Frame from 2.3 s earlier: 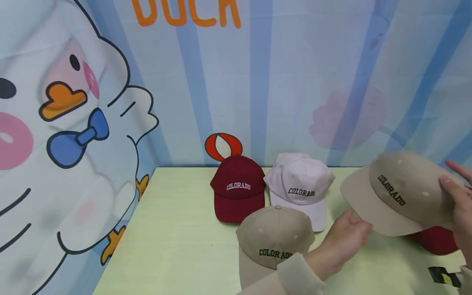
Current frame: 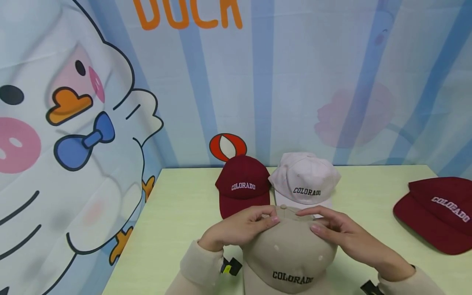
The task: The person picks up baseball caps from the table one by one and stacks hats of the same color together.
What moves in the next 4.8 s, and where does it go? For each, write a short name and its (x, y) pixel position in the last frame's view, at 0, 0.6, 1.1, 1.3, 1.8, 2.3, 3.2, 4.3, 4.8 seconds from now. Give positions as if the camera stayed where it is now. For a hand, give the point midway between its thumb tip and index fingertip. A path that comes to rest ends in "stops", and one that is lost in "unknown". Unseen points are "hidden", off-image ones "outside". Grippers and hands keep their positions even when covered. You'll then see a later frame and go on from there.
beige baseball cap: (289, 261) (281, 252) stops
maroon baseball cap: (440, 212) (440, 212) (440, 212) (440, 212) (440, 212) (440, 212) (440, 212) (442, 214) (420, 224)
left hand: (272, 220) (264, 216) (266, 218) (266, 217) (267, 215) (301, 210) (370, 206) unknown
right hand: (300, 213) (292, 218) (291, 215) (291, 215) (292, 215) (322, 207) (409, 198) (452, 180) unknown

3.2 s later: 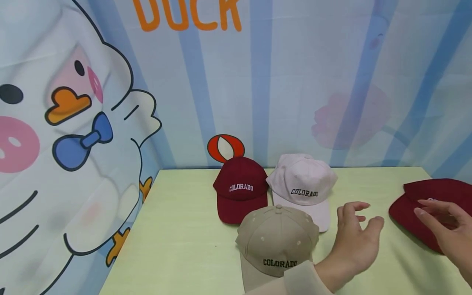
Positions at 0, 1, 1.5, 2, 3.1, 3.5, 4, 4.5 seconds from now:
maroon baseball cap: (431, 209) (436, 214) (415, 224) (412, 215) (365, 168) (316, 159) (254, 177) (239, 181)
right hand: (403, 198) (445, 182) unknown

